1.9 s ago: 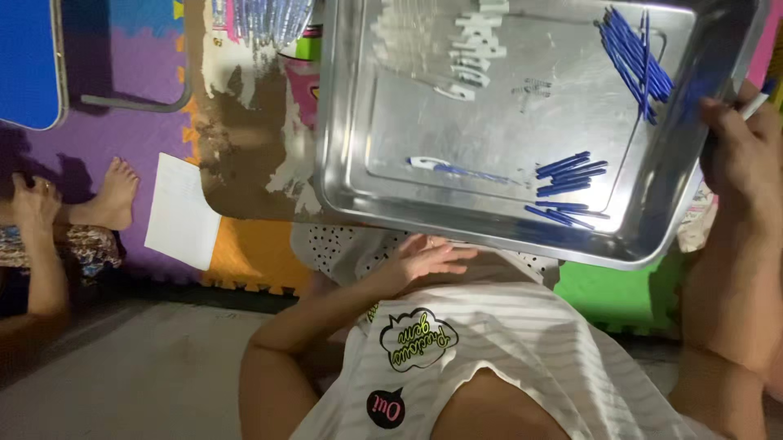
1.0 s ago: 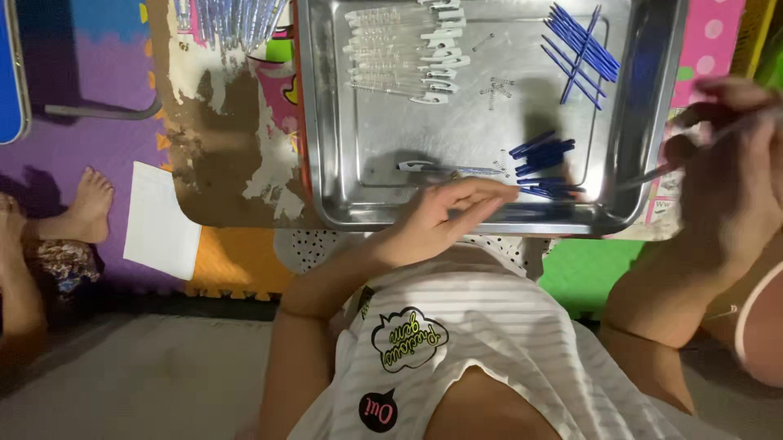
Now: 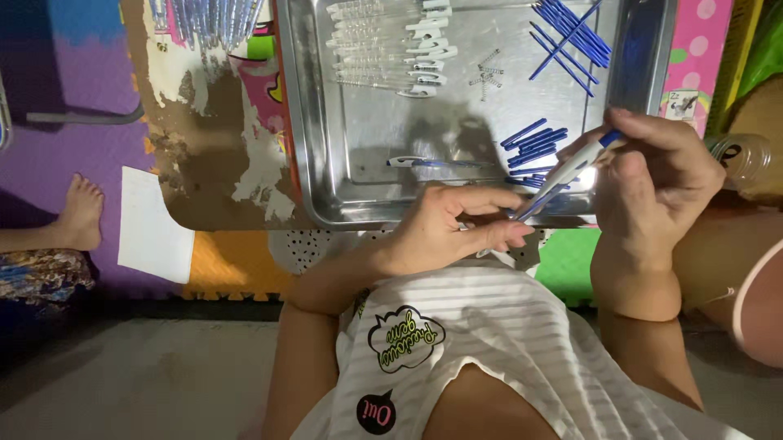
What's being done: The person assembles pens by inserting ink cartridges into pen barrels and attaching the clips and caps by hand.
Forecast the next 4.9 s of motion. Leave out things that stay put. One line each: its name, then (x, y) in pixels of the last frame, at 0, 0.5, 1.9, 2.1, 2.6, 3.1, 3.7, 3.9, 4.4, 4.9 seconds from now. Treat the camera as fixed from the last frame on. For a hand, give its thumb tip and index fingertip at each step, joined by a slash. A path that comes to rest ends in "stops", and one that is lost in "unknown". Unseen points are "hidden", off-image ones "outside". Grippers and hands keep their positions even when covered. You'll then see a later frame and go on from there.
white and blue pen: (551, 189) (553, 196) (556, 199) (552, 199) (541, 169) (533, 177) (514, 160) (512, 167) (498, 165) (191, 1)
left hand: (513, 236)/(528, 205) (516, 244)/(530, 210) (525, 242)/(538, 222) (523, 240)/(536, 220) (519, 205)/(512, 191) (524, 223)/(524, 199) (502, 199)/(499, 183) (497, 212)/(499, 189) (483, 202)/(482, 178) outside
right hand: (623, 162)/(618, 118) (625, 149)/(619, 124) (628, 141)/(627, 132) (641, 151)/(618, 124) (531, 173)/(591, 100) (569, 167)/(570, 127) (513, 168)/(565, 94) (529, 170)/(548, 112) (497, 170)/(553, 96) (551, 162)/(612, 78)

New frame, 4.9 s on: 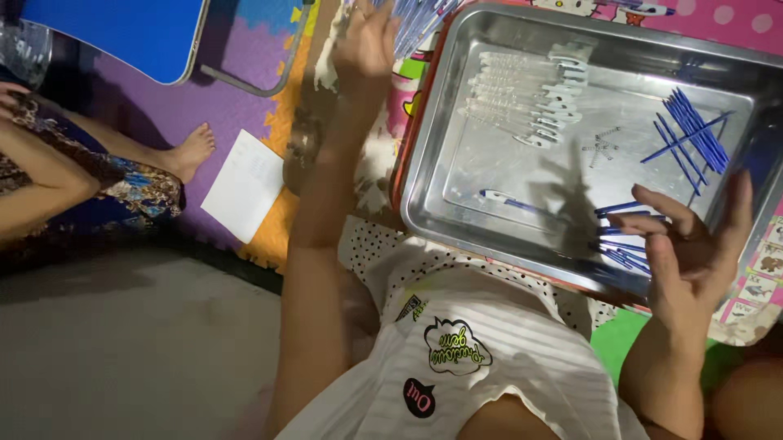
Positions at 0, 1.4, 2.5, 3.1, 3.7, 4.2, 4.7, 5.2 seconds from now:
white and blue pen: (524, 208) (524, 208) (524, 208) (524, 208) (524, 208) (524, 208) (524, 208) (514, 170)
thin blue ink cartridge: (686, 137) (686, 137) outside (736, 219) (768, 220) outside outside outside
small metal spring: hidden hidden (615, 183) (617, 210) hidden hidden (586, 214) (586, 214)
blue pen plunger cap: (632, 200) (632, 200) (632, 200) (632, 200) (632, 200) (625, 199) (596, 175) (594, 175)
left hand: (398, 23)/(394, 0) (544, 163)/(586, 157) (602, 197)/(609, 169) (606, 225)/(627, 196) (585, 189)/(603, 162) (580, 197)/(602, 199) (565, 181)/(566, 180) (505, 178)/(502, 175)
right hand: (655, 234)/(743, 176) (708, 261)/(717, 246) outside (732, 223)/(745, 223) (768, 231)/(777, 215) outside outside outside

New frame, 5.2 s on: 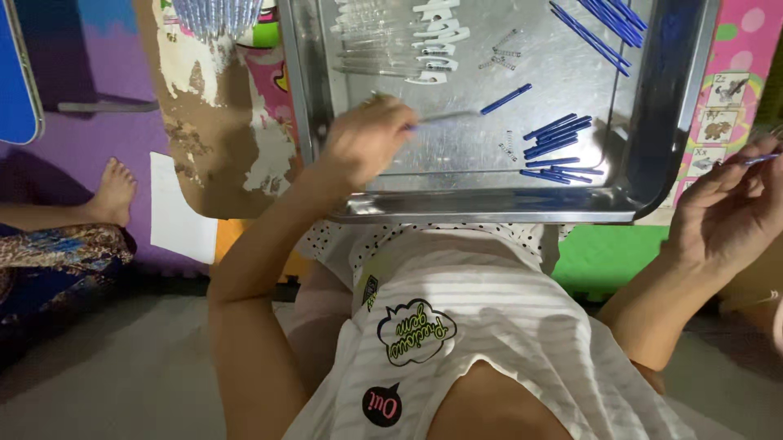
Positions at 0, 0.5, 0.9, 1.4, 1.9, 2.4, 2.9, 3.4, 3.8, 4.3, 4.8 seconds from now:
white and blue pen: (422, 122) (397, 140) (412, 144) (389, 124) (281, 106) (167, 112) (230, 90) (220, 112) stops
thin blue ink cartridge: (761, 159) (754, 157) (752, 157) (747, 153) hidden hidden hidden (725, 150) (692, 151) (629, 164) (603, 178)
clear pen barrel with white clip: (391, 75) (391, 75) (391, 75) (391, 75) (391, 75) (391, 75) (391, 75) (391, 75) (391, 77) (462, 165) (463, 182)
left hand: (414, 135)/(412, 132) (383, 154)/(378, 140) (394, 164)/(401, 166) (388, 152)/(405, 147) (309, 119)/(323, 91) (179, 112)/(165, 76) (234, 79)/(200, 52) (402, 111)/(433, 82) (378, 92)/(414, 71) (451, 151)/(475, 144) (450, 183)/(482, 173)
right hand: (775, 169)/(778, 147) (770, 163)/(773, 147) (766, 165)/(769, 143) (763, 168)/(762, 162) (759, 164)/(745, 187) (754, 157)/(756, 150) (765, 158)/(769, 129) (739, 153)/(743, 137) (708, 149)/(715, 139) (640, 157)/(649, 149) (602, 174)/(615, 167)

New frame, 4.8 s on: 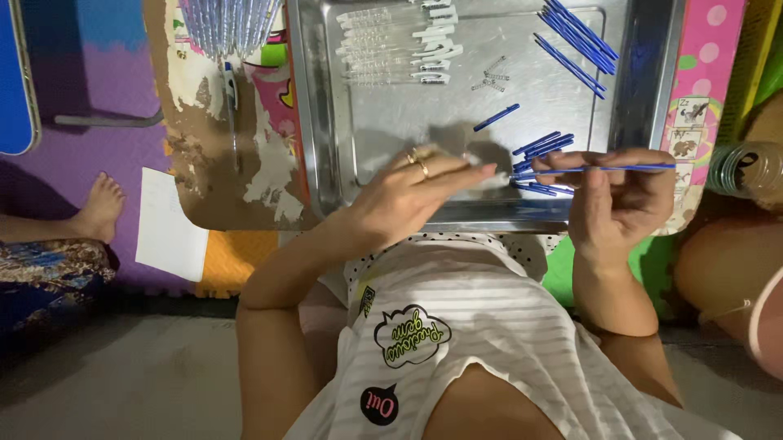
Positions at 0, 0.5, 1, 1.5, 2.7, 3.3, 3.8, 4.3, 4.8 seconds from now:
thin blue ink cartridge: (593, 170) (467, 243) (414, 173) (467, 180) (478, 197) (492, 177) (481, 129) (474, 101) (493, 83)
clear pen barrel with white clip: (465, 177) (427, 228) (413, 173) (466, 180) (477, 197) (509, 164) (471, 98) (465, 100) (445, 79)
blue pen plunger cap: (497, 117) (497, 117) (496, 121) (528, 169) (544, 175) (614, 105) (508, 101) (506, 115) (545, 96)
left hand: (451, 180)/(484, 167) (434, 226)/(447, 217) (419, 180)/(419, 140) (473, 192)/(478, 153) (490, 206)/(504, 163) (520, 170)/(545, 113) (448, 107)/(459, 93) (456, 105)/(441, 81) (431, 92)/(435, 89)
right hand: (591, 168)/(603, 162) (463, 243)/(454, 232) (509, 123)/(499, 116) (514, 178)/(513, 164) (533, 174)/(521, 145) (582, 114)/(578, 92) (496, 94)/(483, 91) (491, 102)/(486, 91) (532, 80)/(531, 70)

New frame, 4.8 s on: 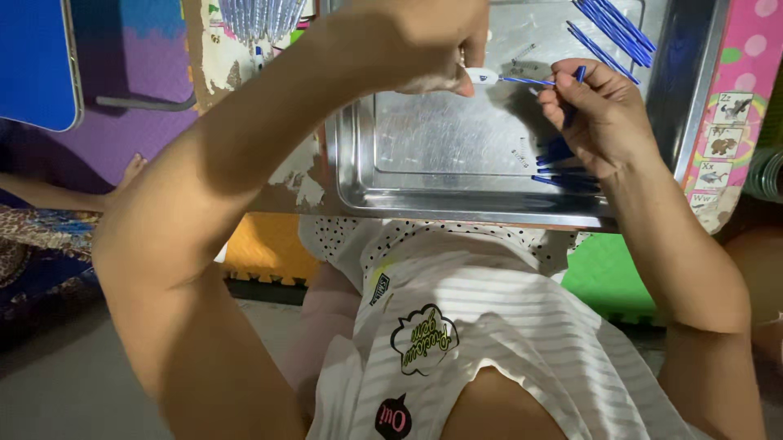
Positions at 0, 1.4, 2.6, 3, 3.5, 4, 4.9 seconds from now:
thin blue ink cartridge: (520, 81) hidden (472, 121) stops
clear pen barrel with white clip: (471, 76) (499, 134) (425, 110) (445, 124) (511, 126) (518, 165) (517, 159)
blue pen plunger cap: (574, 95) (671, 112) hidden hidden (670, 171) outside (679, 117)
thin blue ink cartridge: hidden (597, 61) (597, 61) (606, 57) (568, 158) (680, 149) (546, 141)
left hand: (456, 88)/(461, 86) (524, 144)/(546, 106) (434, 104)/(451, 76) (460, 110)/(472, 84) (521, 140)/(530, 101) (518, 187)/(532, 143) (522, 178)/(526, 135)
right hand: (560, 78)/(560, 68) (702, 92)/(654, 88) (588, 71)/(598, 60) (633, 76)/(641, 70) (587, 187)/(594, 151) outside (629, 133)/(633, 51)

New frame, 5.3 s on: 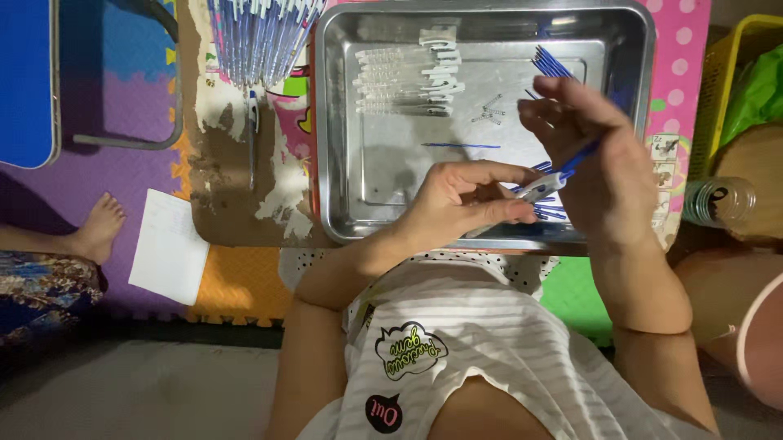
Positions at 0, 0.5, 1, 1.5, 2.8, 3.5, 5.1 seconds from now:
clear pen barrel with white clip: (519, 200) (506, 199) (508, 199) (516, 188) (530, 157) (528, 165) (224, 73)
blue pen plunger cap: (577, 159) (658, 152) (610, 158) (570, 156) (573, 115) (566, 128) hidden
left hand: (524, 215)/(538, 181) (508, 215)/(518, 182) (513, 217)/(519, 181) (520, 209)/(526, 172) (510, 185)/(521, 149) (510, 189)/(522, 159) (247, 81)/(239, 58)
right hand: (615, 134)/(563, 90) (695, 147)/(685, 134) (631, 152)/(629, 140) (561, 157)/(557, 150) (517, 165)/(581, 91) (520, 179)/(572, 111) (533, 173)/(576, 117)

